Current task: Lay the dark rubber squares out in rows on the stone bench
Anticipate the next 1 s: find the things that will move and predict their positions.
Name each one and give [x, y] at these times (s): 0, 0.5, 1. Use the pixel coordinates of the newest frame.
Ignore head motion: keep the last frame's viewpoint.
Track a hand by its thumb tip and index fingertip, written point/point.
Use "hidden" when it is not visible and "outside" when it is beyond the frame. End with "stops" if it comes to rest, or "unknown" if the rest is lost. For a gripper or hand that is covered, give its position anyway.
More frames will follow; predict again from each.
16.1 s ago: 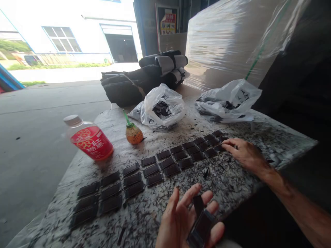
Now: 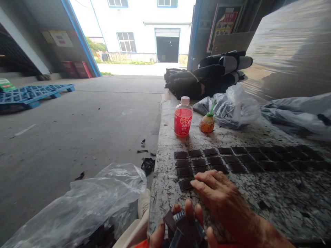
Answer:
right hand: [201, 188]/[193, 185] [197, 183]/[192, 182] [217, 190]/[205, 186]

